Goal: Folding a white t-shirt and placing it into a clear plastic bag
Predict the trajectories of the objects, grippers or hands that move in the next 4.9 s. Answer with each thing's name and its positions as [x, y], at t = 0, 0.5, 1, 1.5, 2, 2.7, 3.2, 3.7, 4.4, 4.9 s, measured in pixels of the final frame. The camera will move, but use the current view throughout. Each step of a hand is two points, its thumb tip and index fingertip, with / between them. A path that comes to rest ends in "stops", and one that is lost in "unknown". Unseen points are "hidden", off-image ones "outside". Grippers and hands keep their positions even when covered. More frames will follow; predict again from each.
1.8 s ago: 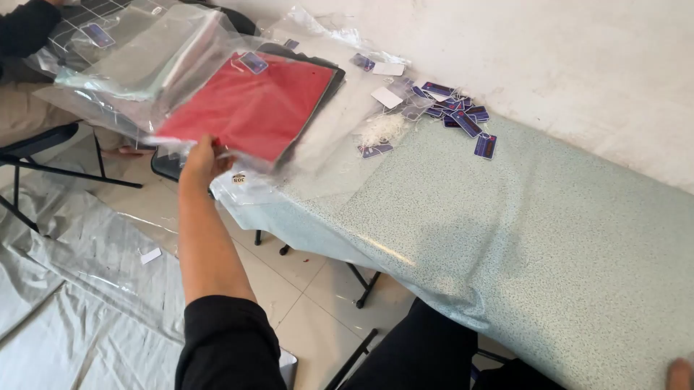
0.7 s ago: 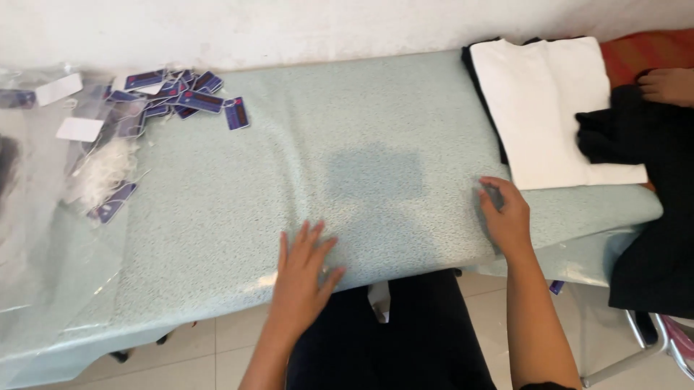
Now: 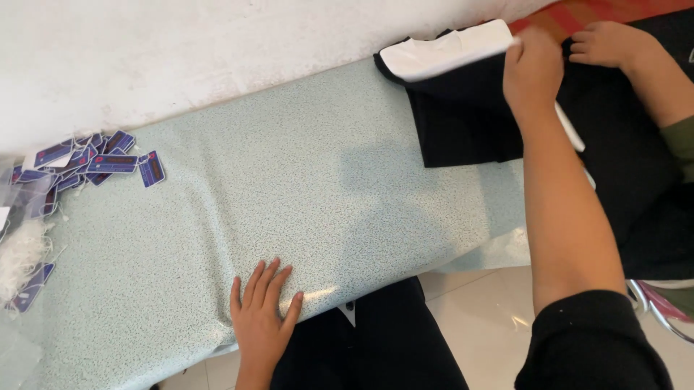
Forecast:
white t-shirt: [466, 52] [376, 202] [359, 230] [312, 230] [306, 252] [316, 245] [305, 250] [307, 253] [317, 265] [320, 270]
left hand: [301, 293]/[290, 268] [276, 295]/[269, 275] [294, 294]/[301, 286] [251, 314]/[264, 302] [276, 239]/[256, 212] [270, 231]/[257, 209] [273, 232]/[258, 209] [286, 243]/[260, 219] [281, 218]/[256, 198] [273, 219]/[270, 213]
right hand: [522, 44]/[521, 54] [304, 261]/[294, 258] [366, 260]/[355, 239] [336, 233]/[324, 202] [284, 269]/[272, 242] [345, 143]/[352, 124] [340, 225]/[343, 194] [354, 226]/[365, 198] [353, 202]/[344, 189] [347, 203]/[346, 195]

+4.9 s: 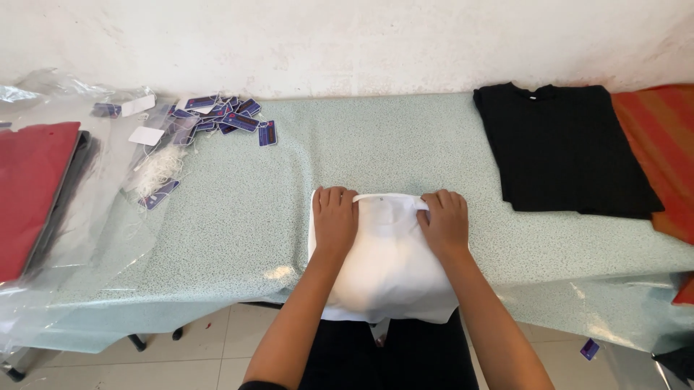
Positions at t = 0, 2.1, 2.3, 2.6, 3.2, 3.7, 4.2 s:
white t-shirt: [385, 258] [419, 126] [317, 258] [271, 241] [443, 167] [358, 120] [478, 366]
left hand: [355, 202]/[354, 196] outside outside outside [333, 270]/[334, 230] outside outside

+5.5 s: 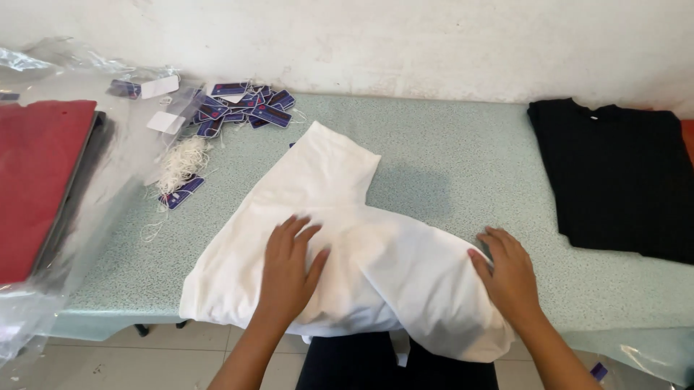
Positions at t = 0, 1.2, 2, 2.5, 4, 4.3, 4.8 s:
white t-shirt: [352, 265] [395, 279] [384, 240] [381, 219] [384, 215] [386, 207] [388, 204]
left hand: [323, 250]/[315, 226] [350, 210]/[345, 186] [306, 139]/[291, 125] [308, 110]/[297, 97] [326, 132]/[309, 116] [320, 128]/[307, 114] [284, 239]/[257, 218]
right hand: [471, 253]/[479, 238] [489, 253]/[504, 224] [478, 177]/[487, 161] [484, 151]/[495, 137] [489, 125]/[509, 116] [509, 115]/[514, 109] [439, 252]/[445, 222]

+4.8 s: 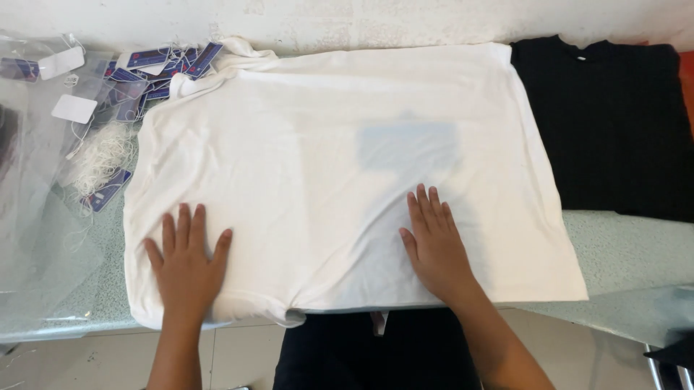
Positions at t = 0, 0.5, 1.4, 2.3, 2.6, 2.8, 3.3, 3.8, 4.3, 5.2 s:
white t-shirt: [345, 182] [352, 190] [352, 198] [360, 200] [357, 221] [356, 229] [352, 201] [348, 201] [347, 185] [344, 196]
left hand: [230, 233]/[198, 210] [210, 240]/[179, 220] [209, 241]/[179, 221] [209, 350]/[210, 327] outside outside/[162, 388] [146, 244]/[167, 249] [290, 281]/[276, 251] [396, 296]/[394, 259] [188, 231]/[187, 200]
right hand: [405, 231]/[411, 196] [517, 234]/[538, 213] [412, 255]/[410, 249] [576, 292]/[586, 295] [610, 318]/[626, 307] [641, 322]/[643, 314] [586, 228]/[577, 229] [517, 245]/[515, 227] [561, 237]/[582, 217] [566, 243]/[575, 209]

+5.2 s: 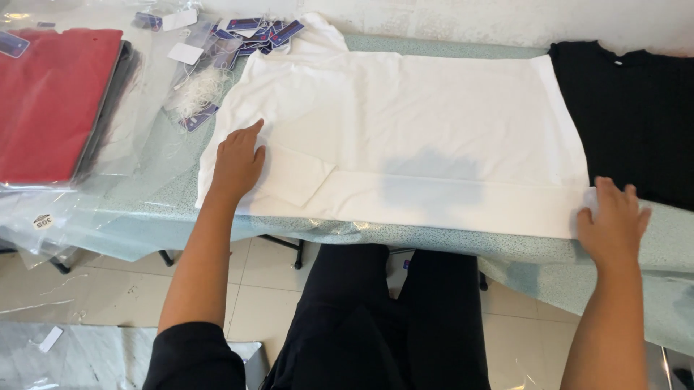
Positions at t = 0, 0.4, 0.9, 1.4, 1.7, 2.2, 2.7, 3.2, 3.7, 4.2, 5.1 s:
white t-shirt: [390, 141] [399, 138] [397, 133] [400, 139] [402, 140] [398, 137] [396, 137] [391, 138] [385, 153] [383, 161] [377, 178]
folded black t-shirt: [631, 121] [631, 121] [631, 121] [631, 121] [631, 121] [631, 121] [631, 121] [631, 121] [631, 121] [663, 120] [637, 131]
left hand: [258, 151]/[261, 126] [253, 144]/[254, 140] [265, 173]/[248, 152] [241, 182]/[245, 159] [238, 171]/[245, 158] [226, 148]/[230, 141] [263, 171]/[270, 160] [283, 175]/[268, 148] [268, 183]/[258, 168] [362, 143]/[357, 111] [326, 91]/[316, 96]
right hand: [585, 210]/[597, 182] [558, 189]/[554, 185] [538, 195]/[566, 176] [435, 200]/[435, 183] [308, 203]/[300, 194] [319, 177]/[310, 174] [327, 175]/[317, 179] [390, 185]/[403, 160] [535, 194]/[534, 189] [615, 121]/[617, 123] [549, 94]/[552, 99]

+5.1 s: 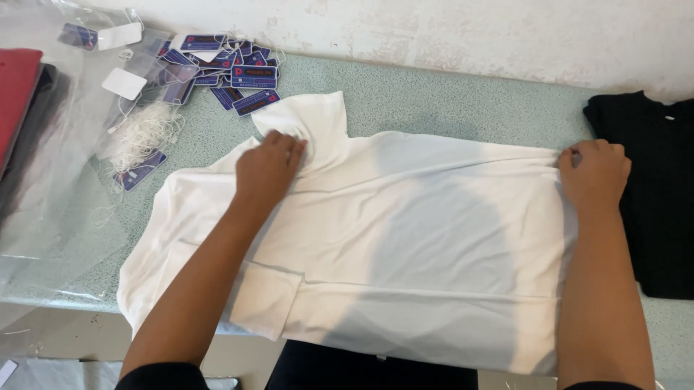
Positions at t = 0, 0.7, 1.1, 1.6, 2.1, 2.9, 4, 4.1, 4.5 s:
white t-shirt: [363, 244] [360, 239] [362, 238] [367, 221] [379, 225] [379, 271] [395, 261] [399, 268] [399, 272]
left hand: [302, 145]/[291, 147] [254, 96]/[235, 88] [277, 112]/[247, 116] [201, 25]/[200, 25] [204, 28]/[205, 33] [149, 194]/[151, 191] [197, 266]/[184, 257] [196, 267]/[183, 258] [180, 210]/[169, 206]
right hand: [571, 150]/[573, 156] [565, 162]/[561, 142] [567, 158]/[562, 142] [580, 134]/[580, 128] [594, 133]/[589, 125] [624, 233]/[607, 225] [403, 245]/[394, 230] [338, 240]/[330, 222] [283, 214]/[272, 193]

